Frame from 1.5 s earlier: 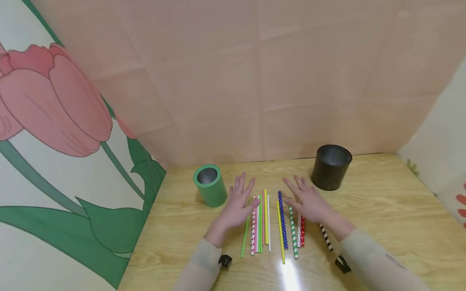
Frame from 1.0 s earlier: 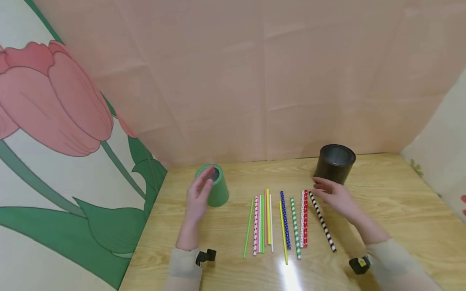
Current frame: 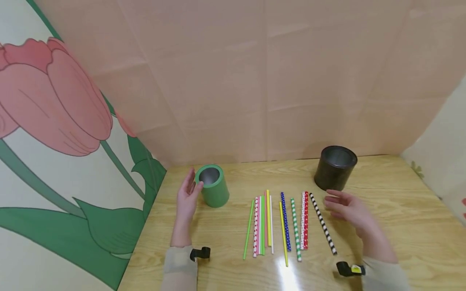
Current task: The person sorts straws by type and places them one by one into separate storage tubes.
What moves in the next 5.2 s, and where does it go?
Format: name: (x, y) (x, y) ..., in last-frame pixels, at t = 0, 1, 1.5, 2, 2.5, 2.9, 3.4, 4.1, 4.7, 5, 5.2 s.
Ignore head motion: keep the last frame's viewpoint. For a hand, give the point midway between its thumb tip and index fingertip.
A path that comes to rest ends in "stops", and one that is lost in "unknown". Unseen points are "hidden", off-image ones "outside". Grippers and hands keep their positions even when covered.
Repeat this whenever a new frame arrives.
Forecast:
black and white striped straw: (323, 222) (323, 222) (323, 222) (323, 222) (323, 222) (322, 222) (322, 222) (324, 223) (325, 222) (326, 217) (322, 210)
right hand: (334, 197) (329, 204) (329, 206) (329, 206) (327, 207) (327, 209) (326, 210) (328, 211) (333, 207) (335, 202) (332, 194)

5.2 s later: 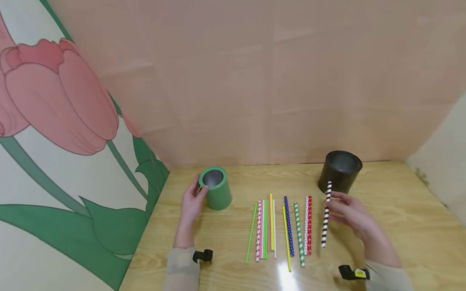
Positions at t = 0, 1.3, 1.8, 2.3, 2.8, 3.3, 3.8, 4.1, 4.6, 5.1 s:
black and white striped straw: (326, 214) (278, 174) (256, 166) (241, 166) (234, 166) (232, 169) (227, 172) (226, 174) (223, 175) (221, 177)
right hand: (336, 198) (297, 168) (275, 159) (257, 159) (249, 160) (247, 162) (242, 165) (241, 167) (236, 168) (236, 168)

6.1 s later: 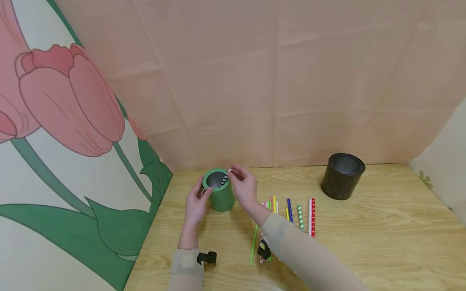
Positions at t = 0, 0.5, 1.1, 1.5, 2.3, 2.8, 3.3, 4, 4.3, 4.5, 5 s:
right hand: (238, 169) (250, 169) (271, 173) (292, 176) (321, 189) (325, 204) (327, 208) (324, 210) stops

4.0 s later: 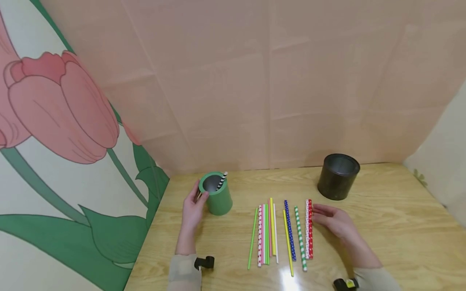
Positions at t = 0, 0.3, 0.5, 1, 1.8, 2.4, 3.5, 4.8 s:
red straw with white pattern: (310, 229) (310, 229) (310, 229) (311, 230) (310, 230) (312, 230) (314, 230) (318, 216)
right hand: (321, 210) (320, 212) (320, 213) (319, 213) (320, 212) (320, 213) (322, 212) (328, 202)

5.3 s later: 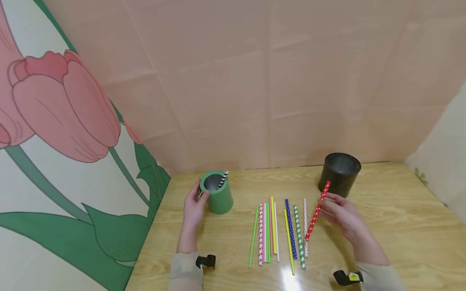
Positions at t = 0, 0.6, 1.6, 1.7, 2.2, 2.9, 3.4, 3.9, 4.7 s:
red straw with white pattern: (317, 211) (317, 207) (299, 191) (297, 190) (283, 185) (262, 176) (252, 177) (249, 176) (235, 174)
right hand: (329, 198) (330, 196) (315, 181) (314, 181) (301, 176) (281, 170) (270, 171) (266, 173) (249, 168)

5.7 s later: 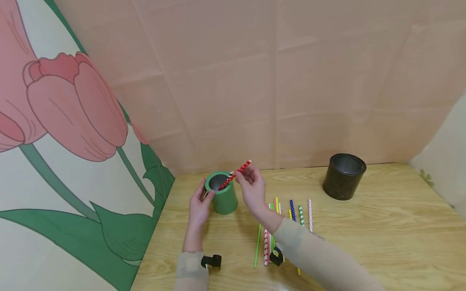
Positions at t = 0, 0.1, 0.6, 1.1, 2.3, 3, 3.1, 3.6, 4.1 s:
red straw with white pattern: (233, 177) (233, 177) (230, 179) (226, 184) stops
right hand: (248, 170) (247, 171) (244, 172) (244, 173) (256, 173) (285, 173) (293, 174) (322, 182) (326, 190)

